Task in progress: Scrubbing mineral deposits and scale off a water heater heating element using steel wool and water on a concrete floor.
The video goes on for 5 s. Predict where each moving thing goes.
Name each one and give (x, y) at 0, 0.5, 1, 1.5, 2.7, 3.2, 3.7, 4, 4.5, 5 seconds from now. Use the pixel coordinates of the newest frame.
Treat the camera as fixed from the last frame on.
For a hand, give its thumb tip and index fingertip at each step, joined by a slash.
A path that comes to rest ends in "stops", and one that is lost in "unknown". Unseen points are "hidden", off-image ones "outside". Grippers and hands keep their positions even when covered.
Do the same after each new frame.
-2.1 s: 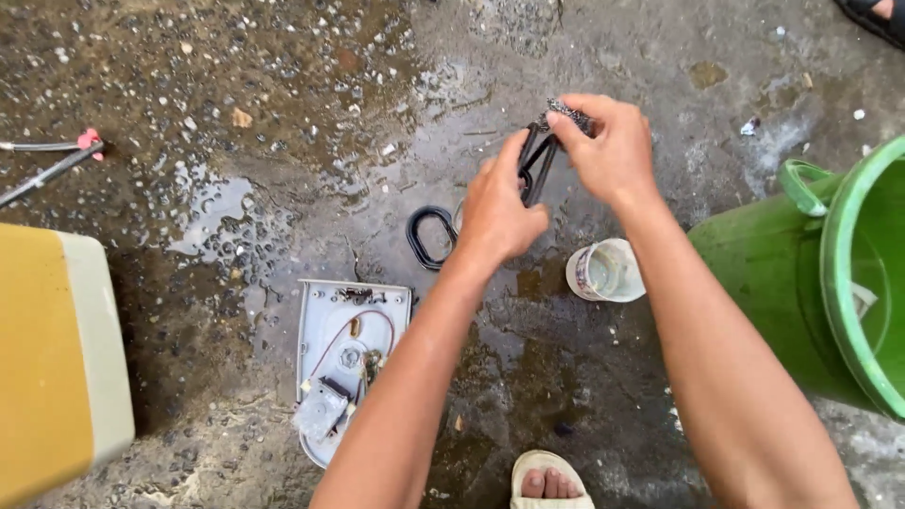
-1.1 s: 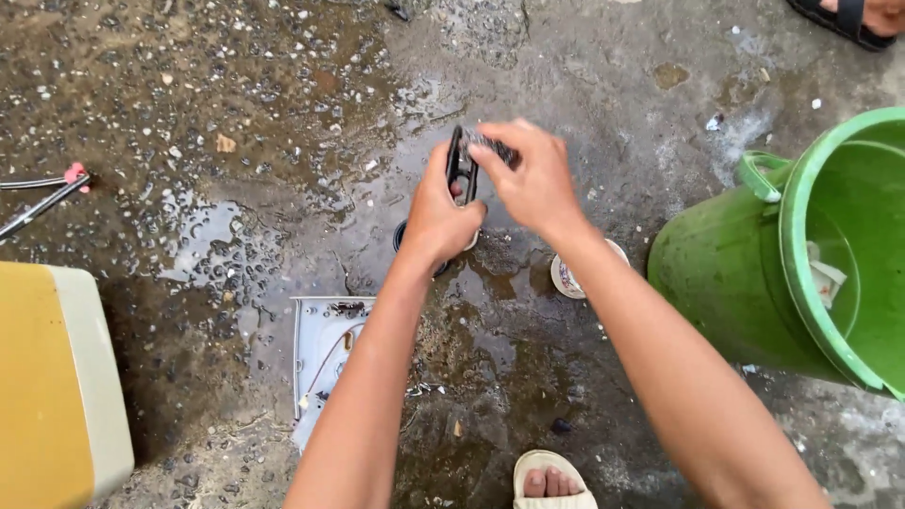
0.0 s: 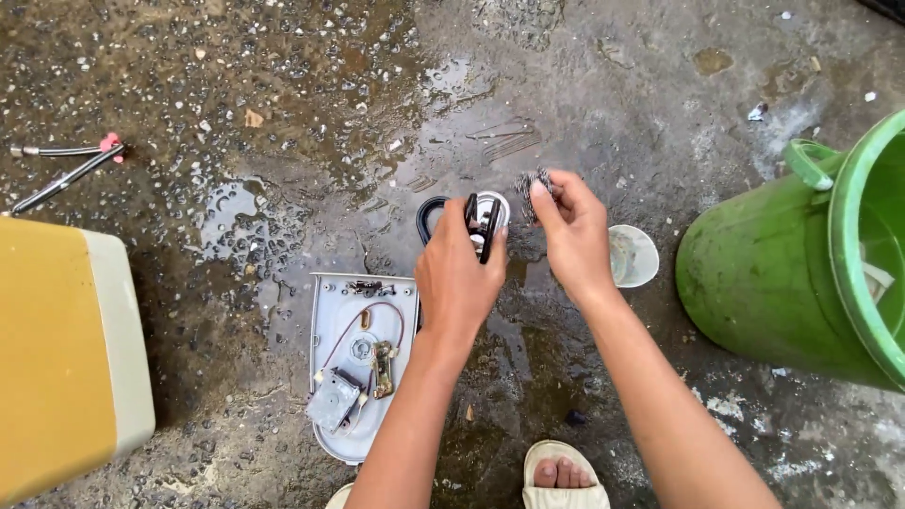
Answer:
metal heating element with oval flange: (484, 226) (498, 223) (488, 223) (490, 233) (488, 243) stops
steel wool scrubber: (536, 192) (537, 202) (511, 229) (522, 211) (519, 232) (521, 224) (520, 229) (518, 241) (522, 234) (524, 233)
left hand: (499, 231)/(472, 211) (507, 240)/(492, 198) (507, 230)/(489, 196) (513, 242)/(485, 208) (509, 257)/(478, 218) (510, 254)/(480, 219) (506, 260)/(479, 223) (511, 258)/(479, 223) (511, 262)/(482, 223) (504, 265)/(478, 228)
right hand: (537, 188)/(531, 177) (524, 198)/(512, 189) (496, 217)/(490, 213) (501, 199)/(506, 188) (500, 218)/(494, 211) (500, 212)/(499, 203) (503, 220)/(492, 209) (502, 229)/(485, 220) (503, 222)/(492, 218) (507, 221)/(491, 217)

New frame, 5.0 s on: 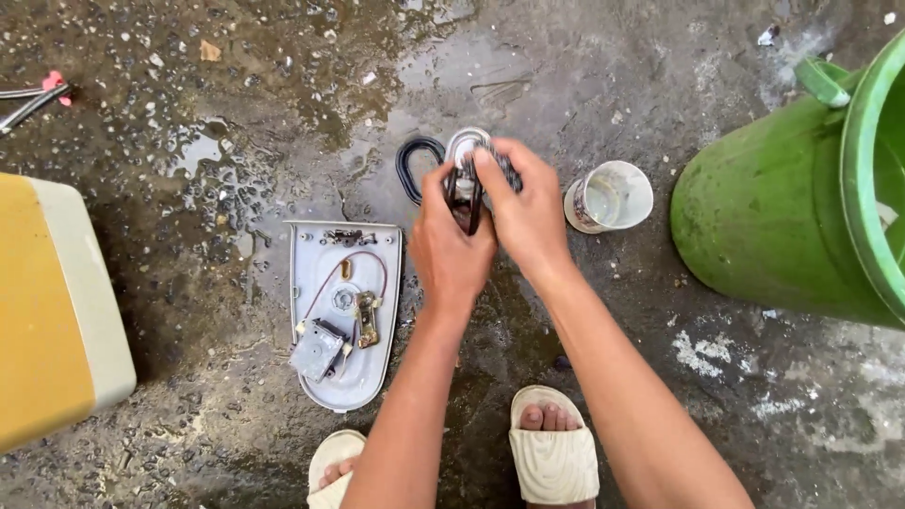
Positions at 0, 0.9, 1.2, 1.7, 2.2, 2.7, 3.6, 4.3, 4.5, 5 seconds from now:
metal heating element with oval flange: (464, 187) (451, 223) (450, 225) (449, 228) (450, 226) (450, 230) (452, 228) (453, 208) (471, 159) (482, 154)
steel wool scrubber: (502, 168) (475, 231) (476, 249) (462, 294) (464, 281) (474, 260) (470, 280) (487, 226) (492, 167) (496, 190)
left hand: (483, 206)/(454, 166) (457, 278)/(433, 259) (463, 279)/(434, 259) (459, 285)/(437, 261) (464, 286)/(437, 263) (460, 287)/(438, 263) (461, 285)/(438, 259) (470, 254)/(453, 241) (483, 203)/(468, 191) (478, 215)/(465, 190)
right hand: (484, 154)/(467, 151) (450, 228)/(450, 217) (450, 243)/(451, 237) (444, 292)/(439, 284) (453, 275)/(440, 270) (452, 258)/(450, 250) (450, 281)/(450, 276) (468, 215)/(460, 214) (495, 166)/(487, 154) (487, 181)/(482, 170)

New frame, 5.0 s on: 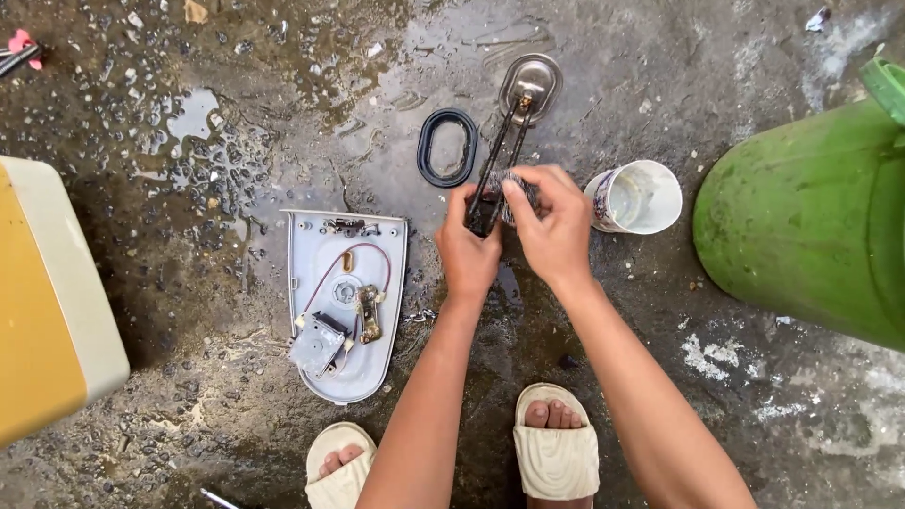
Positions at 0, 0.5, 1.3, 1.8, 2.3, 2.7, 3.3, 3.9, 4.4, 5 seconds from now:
metal heating element with oval flange: (505, 148) (503, 148) (509, 146) (498, 170) (502, 188) (521, 174) (490, 176) (489, 171) (493, 173) (483, 170)
steel wool scrubber: (522, 197) (532, 183) (540, 169) (580, 252) (589, 223) (621, 208) (519, 157) (537, 141) (519, 157) (508, 160)
left hand: (496, 217)/(484, 189) (499, 212)/(482, 187) (507, 211)/(486, 193) (556, 259)/(527, 195) (512, 242)/(519, 218) (505, 202)/(498, 169) (515, 189)/(488, 187) (502, 181)/(478, 147) (506, 186)/(486, 156) (500, 180)/(480, 152)
right hand: (512, 186)/(507, 173) (510, 173)/(512, 165) (519, 161)/(516, 152) (591, 244)/(581, 230) (580, 222)/(570, 206) (606, 203)/(600, 189) (516, 156)/(513, 130) (535, 130)/(532, 109) (510, 146)/(504, 137) (495, 156)/(493, 142)

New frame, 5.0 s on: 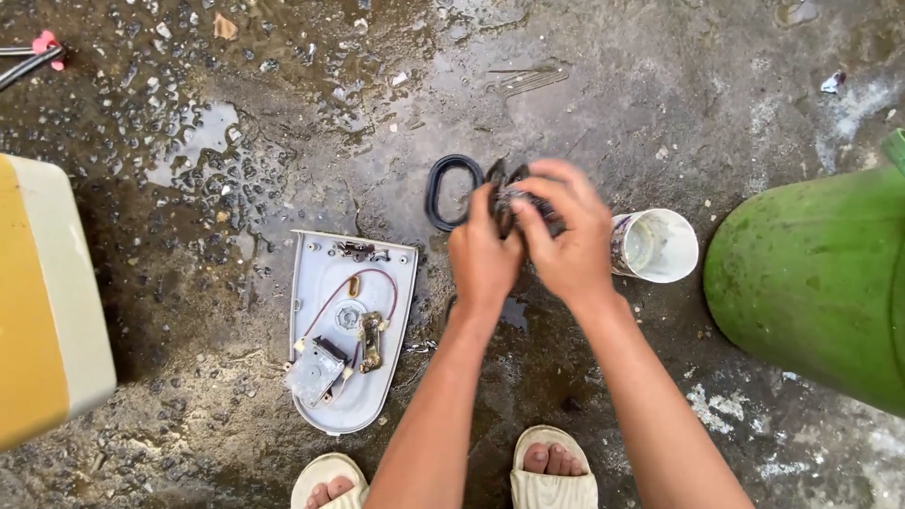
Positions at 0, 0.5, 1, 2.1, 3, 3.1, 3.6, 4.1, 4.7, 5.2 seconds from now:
metal heating element with oval flange: (499, 209) (490, 213) (492, 213) (493, 222) (495, 218) (493, 216) (493, 219) (493, 208) (493, 218) (564, 254)
steel wool scrubber: (530, 206) (504, 227) (528, 189) (527, 234) (532, 238) (527, 237) (523, 235) (519, 236) (564, 169) (632, 269)
left hand: (516, 221)/(498, 192) (497, 236)/(480, 203) (498, 236)/(477, 201) (504, 240)/(480, 205) (502, 233)/(481, 203) (503, 233)/(479, 201) (506, 235)/(484, 203) (504, 236)/(483, 201) (504, 229)/(484, 204) (578, 254)/(572, 257)
right hand: (517, 202)/(517, 188) (506, 228)/(492, 218) (517, 179)/(517, 172) (505, 226)/(518, 225) (517, 233)/(516, 217) (514, 233)/(507, 217) (510, 230)/(504, 219) (506, 229)/(497, 219) (546, 166)/(542, 151) (635, 270)/(634, 245)

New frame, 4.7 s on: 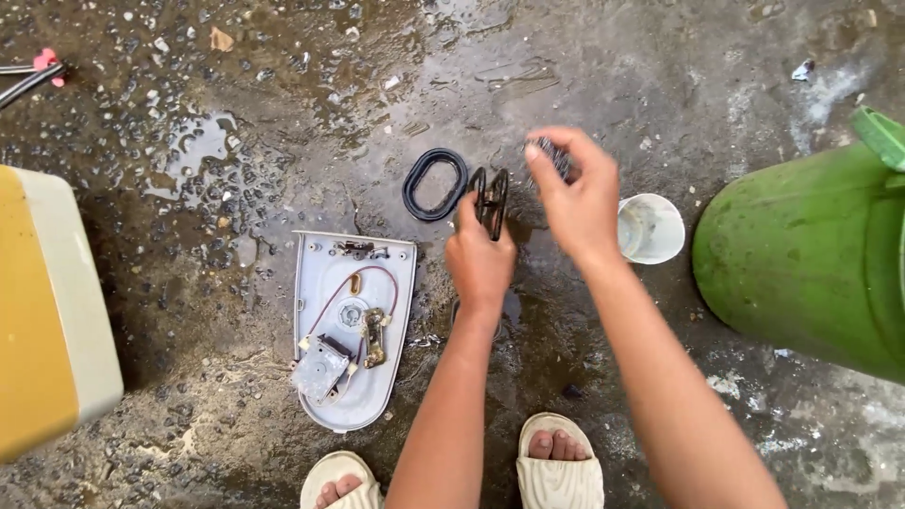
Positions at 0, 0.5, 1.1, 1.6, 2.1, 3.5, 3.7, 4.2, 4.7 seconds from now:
metal heating element with oval flange: (489, 209) (554, 229) (561, 230) (547, 240) (537, 219) (485, 310) (505, 296) (525, 274) (475, 237)
steel wool scrubber: (553, 156) (622, 245) (616, 235) (609, 211) (580, 206) (585, 235) (532, 322) (571, 337) (589, 199)
left hand: (500, 219)/(479, 196) (567, 229)/(562, 231) (576, 268)/(549, 260) (573, 259)/(545, 278) (542, 247)/(529, 220) (522, 252)/(466, 241) (513, 234)/(464, 229) (472, 292)/(446, 265) (499, 293)/(460, 236)
right hand: (535, 153)/(531, 139) (624, 246)/(622, 222) (602, 253)/(630, 202) (601, 205)/(614, 185) (573, 204)/(583, 179) (590, 193)/(562, 207) (480, 361)/(496, 289) (539, 318)/(496, 296) (577, 219)/(579, 159)

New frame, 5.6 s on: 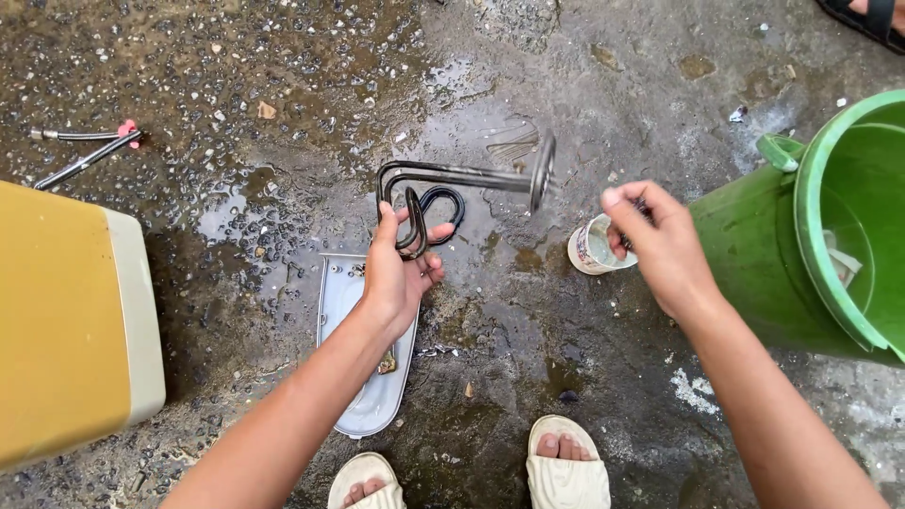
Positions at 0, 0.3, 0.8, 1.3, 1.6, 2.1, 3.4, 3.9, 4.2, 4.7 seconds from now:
metal heating element with oval flange: (445, 181) (504, 198) (497, 218) (451, 235) (455, 243) (463, 186) (476, 161) (466, 163) stops
steel wool scrubber: (632, 219) (615, 223) (603, 211) (557, 191) (570, 284) (505, 235) (511, 226) (527, 235) (506, 209) (501, 221)
left hand: (377, 202)/(410, 215) (453, 244)/(474, 245) (495, 284)/(438, 229) (484, 220)/(477, 228) (457, 199)/(452, 212) (478, 159)/(474, 186) (486, 145)/(479, 167) (478, 144)/(469, 164) stops
right hand: (613, 200)/(604, 203) (588, 197)/(586, 181) (548, 232)/(550, 155) (520, 204)/(526, 160) (552, 280)/(542, 256) (500, 246)/(505, 226) (498, 228)/(498, 221) (529, 225)/(536, 221) (505, 209)/(510, 196) (500, 225)/(497, 210)

